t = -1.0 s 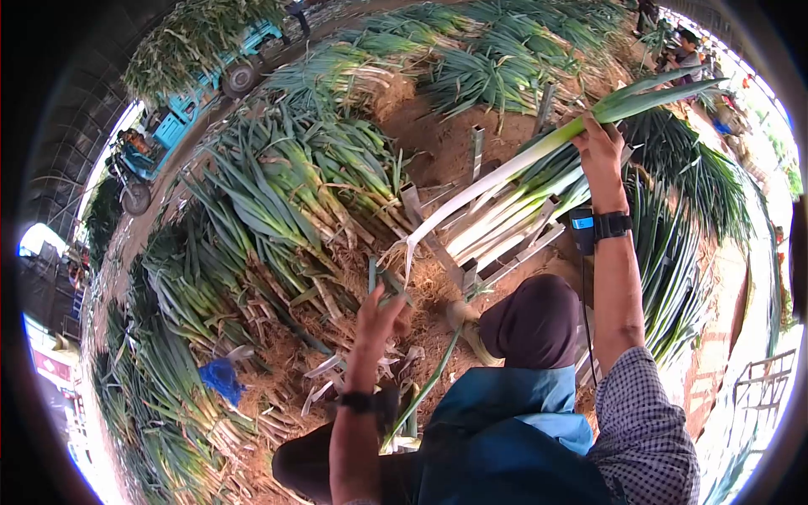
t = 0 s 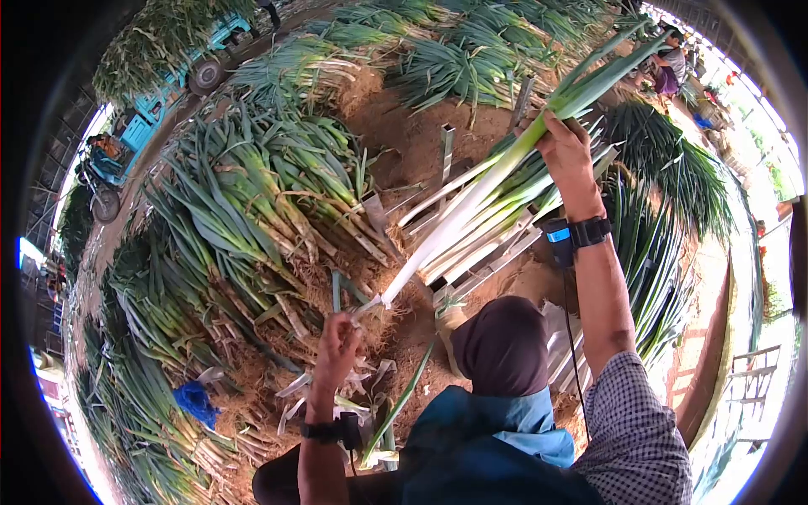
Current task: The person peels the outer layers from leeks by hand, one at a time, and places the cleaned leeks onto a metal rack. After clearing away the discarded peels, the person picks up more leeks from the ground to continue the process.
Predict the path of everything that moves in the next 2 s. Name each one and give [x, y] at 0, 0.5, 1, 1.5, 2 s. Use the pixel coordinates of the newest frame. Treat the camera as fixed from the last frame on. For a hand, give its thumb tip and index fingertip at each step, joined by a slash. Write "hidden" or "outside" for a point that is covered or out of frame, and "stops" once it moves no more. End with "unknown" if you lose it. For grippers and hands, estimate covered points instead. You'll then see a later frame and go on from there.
peeled leek with white stalk and green leaves: [508, 165] [512, 162] [519, 152] [492, 162] [431, 169]
thin pale strip of leek peel: [365, 308] [383, 328] [298, 384] stops
left hand: [360, 330]/[359, 317] [389, 336]/[385, 325] [317, 395]/[320, 396] [333, 379]/[329, 376] [310, 327]/[314, 333]
right hand: [550, 113]/[541, 111] [545, 113]/[537, 113] [561, 134]/[558, 129] [532, 128]/[527, 129] [519, 114]/[509, 106]

